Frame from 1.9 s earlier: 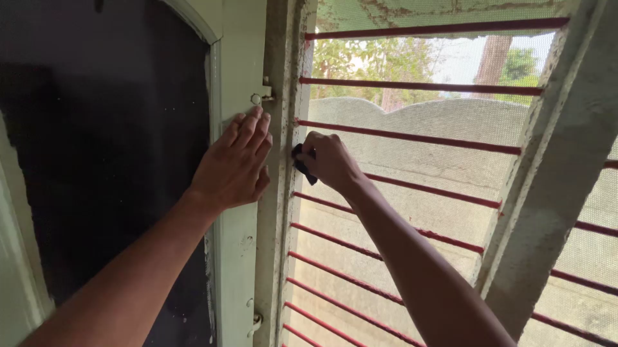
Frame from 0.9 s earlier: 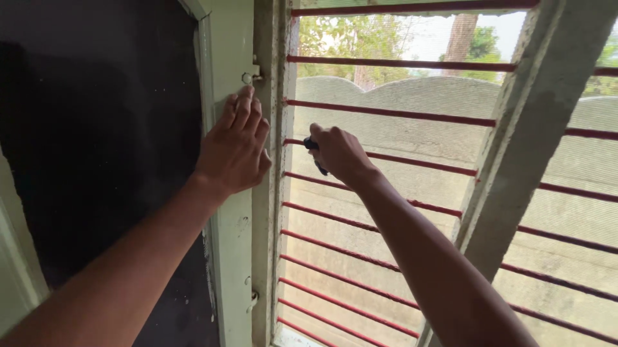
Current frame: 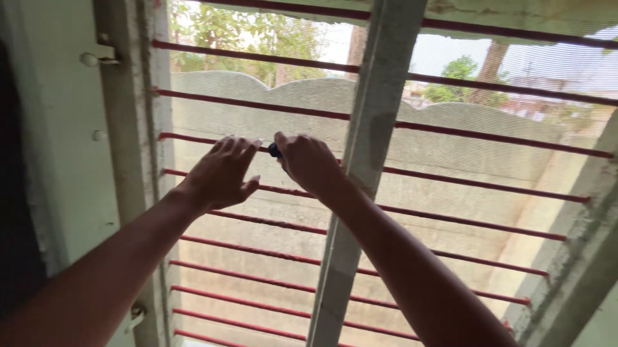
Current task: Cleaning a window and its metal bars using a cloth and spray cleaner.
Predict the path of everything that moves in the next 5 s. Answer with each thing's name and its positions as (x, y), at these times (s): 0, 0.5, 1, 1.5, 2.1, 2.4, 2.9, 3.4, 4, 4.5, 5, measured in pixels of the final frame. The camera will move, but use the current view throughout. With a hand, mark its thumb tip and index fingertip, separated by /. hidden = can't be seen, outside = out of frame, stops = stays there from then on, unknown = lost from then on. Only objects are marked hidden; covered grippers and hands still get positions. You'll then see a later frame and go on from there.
dark cleaning cloth: (275, 150) (284, 158) (296, 154) (277, 138) (298, 155) (298, 139) (313, 127) (288, 140) (296, 156) (283, 160) (301, 183)
left hand: (257, 178)/(257, 139) (255, 178)/(262, 148) (234, 165)/(252, 144) (237, 155)/(241, 152) (245, 160)/(248, 147) (245, 159)/(246, 146) (245, 162)/(245, 148) (243, 162)/(245, 149) (240, 164)/(247, 144) stops
right hand: (276, 159)/(282, 144) (295, 157)/(296, 155) (298, 161)/(298, 155) (280, 150)/(278, 137) (294, 179)/(301, 160) (295, 164)/(296, 144) (294, 171)/(308, 152) (292, 161)/(294, 134) (294, 180)/(299, 167) (279, 179)/(278, 158) (294, 207)/(299, 187)

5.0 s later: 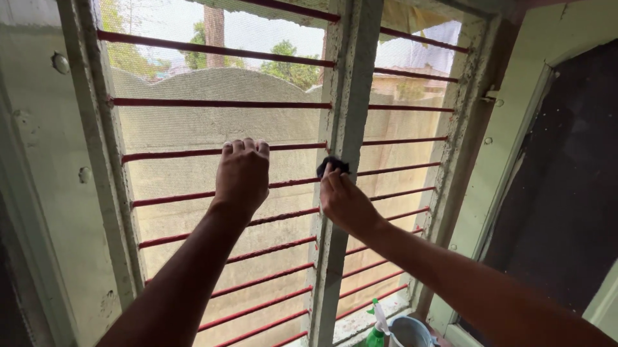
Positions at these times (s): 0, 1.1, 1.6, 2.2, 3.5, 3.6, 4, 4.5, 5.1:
dark cleaning cloth: (332, 167) (299, 192) (308, 167) (329, 161) hidden hidden (315, 168) (306, 173) (323, 191)
left hand: (252, 167)/(255, 140) (252, 166)/(255, 147) (253, 167)/(256, 147) (250, 172)/(256, 144) (250, 178)/(257, 144) stops
right hand: (331, 190)/(332, 171) (310, 199)/(302, 192) (315, 182)/(315, 181) (323, 187)/(324, 165) (303, 198)/(313, 200) (302, 198)/(297, 179) (305, 184)/(301, 182) (316, 188)/(313, 184) (311, 215)/(305, 192)

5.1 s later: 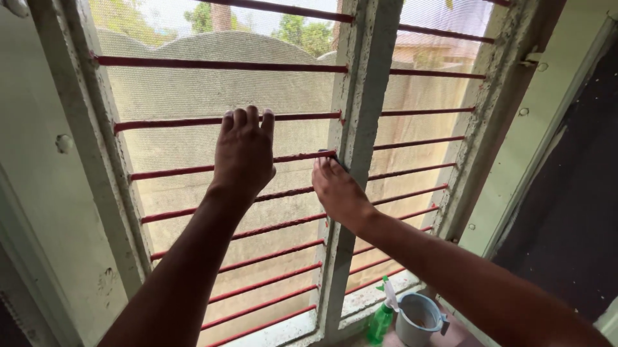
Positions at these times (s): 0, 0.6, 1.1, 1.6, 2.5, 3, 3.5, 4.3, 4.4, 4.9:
dark cleaning cloth: (337, 163) (316, 174) (347, 138) (353, 171) (364, 19) (356, 54) outside outside outside outside
left hand: (257, 148)/(263, 108) (259, 156)/(264, 112) (260, 154)/(262, 111) (263, 154)/(262, 117) (261, 99)/(270, 41) (258, 100)/(262, 3) (252, 96)/(262, 16) (246, 49)/(224, 30) (243, 40)/(223, 25) (254, 26)/outside
right hand: (323, 189)/(318, 164) (321, 192)/(312, 188) (347, 165)/(341, 147) (345, 199)/(346, 186) (338, 75)/(343, 25) (351, 87)/(342, 66) (354, 16)/outside outside outside outside

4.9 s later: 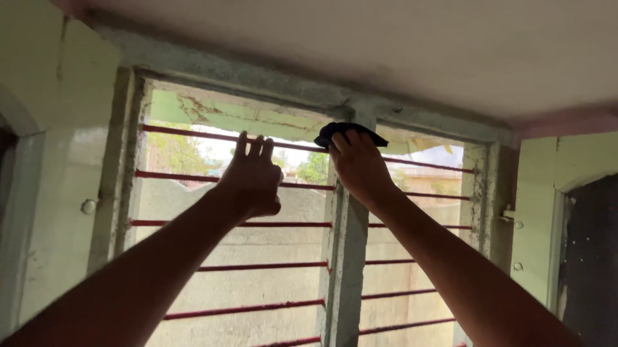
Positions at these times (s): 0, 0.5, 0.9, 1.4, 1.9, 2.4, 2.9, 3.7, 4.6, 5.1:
dark cleaning cloth: (346, 133) (343, 116) (341, 84) (311, 104) (325, 116) (331, 118) (302, 112) (221, 94) (205, 107) (200, 93)
left hand: (269, 200)/(266, 182) (278, 191)/(271, 172) (280, 194)/(280, 186) (266, 161)/(259, 148) (260, 159)/(250, 147) (227, 155)/(223, 135) (193, 124)/(183, 106) (189, 126)/(194, 76) (197, 126)/(182, 66) (200, 123)/(180, 67)
right hand: (335, 157)/(335, 147) (362, 135)/(357, 102) (341, 108)/(338, 80) (314, 133)/(304, 118) (340, 116)/(336, 115) (312, 113)/(312, 111) (266, 92)/(304, 103) (197, 112)/(238, 91) (212, 137)/(219, 124) (202, 100)/(205, 107)

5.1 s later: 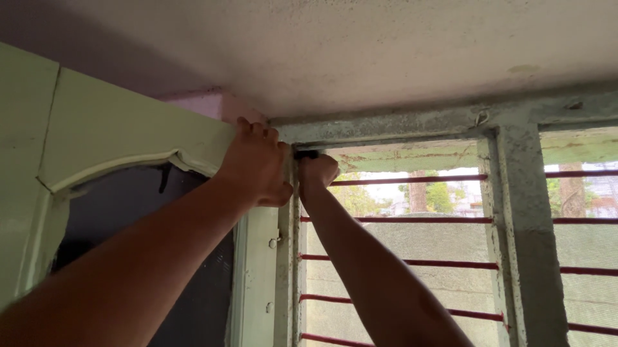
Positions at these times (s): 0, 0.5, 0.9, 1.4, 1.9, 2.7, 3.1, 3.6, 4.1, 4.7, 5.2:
dark cleaning cloth: (306, 155) (309, 158) (343, 160) (459, 152) (354, 150) (414, 154) (424, 153) (406, 167) (397, 169) (394, 203) hidden
left hand: (281, 189)/(268, 149) (283, 189)/(269, 153) (284, 180)/(280, 145) (320, 198)/(312, 163) (325, 212)/(321, 180) (339, 221)/(344, 179) (347, 232)/(345, 183) stops
right hand: (308, 161)/(311, 165) (308, 173)/(312, 164) (345, 174)/(351, 174) (414, 149)/(417, 153) (360, 152)/(366, 147) (421, 182)/(416, 173) (427, 199)/(419, 177) (423, 183)/(426, 178) (413, 181)/(405, 166) (385, 208)/(391, 174) (408, 197)/(398, 179)

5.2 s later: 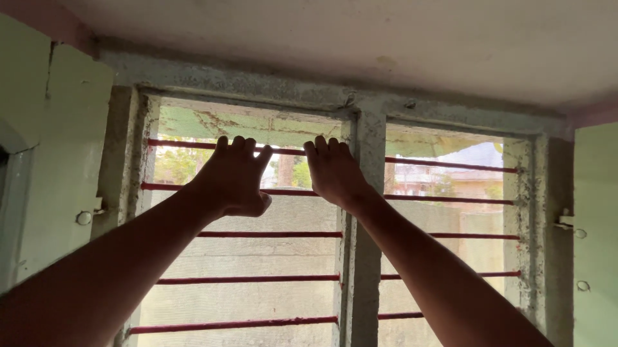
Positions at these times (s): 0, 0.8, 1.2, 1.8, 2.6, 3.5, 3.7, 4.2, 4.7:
dark cleaning cloth: hidden hidden hidden (185, 144) (205, 127) (186, 137) (187, 146) (187, 153) (176, 159)
left hand: (262, 199)/(262, 147) (184, 190)/(194, 135) (157, 174)/(150, 143) (166, 154)/(172, 105) (156, 142)/(151, 75) (154, 142)/(151, 75) (153, 136)/(154, 70) (148, 140)/(153, 70) (145, 140)/(143, 67)
right hand: (320, 167)/(312, 149) (244, 166)/(247, 141) (200, 158)/(202, 137) (185, 158)/(188, 142) (208, 119)/(216, 118) (195, 158)/(187, 137) (189, 167)/(183, 145) (181, 154)/(178, 167) (179, 169)/(180, 166)

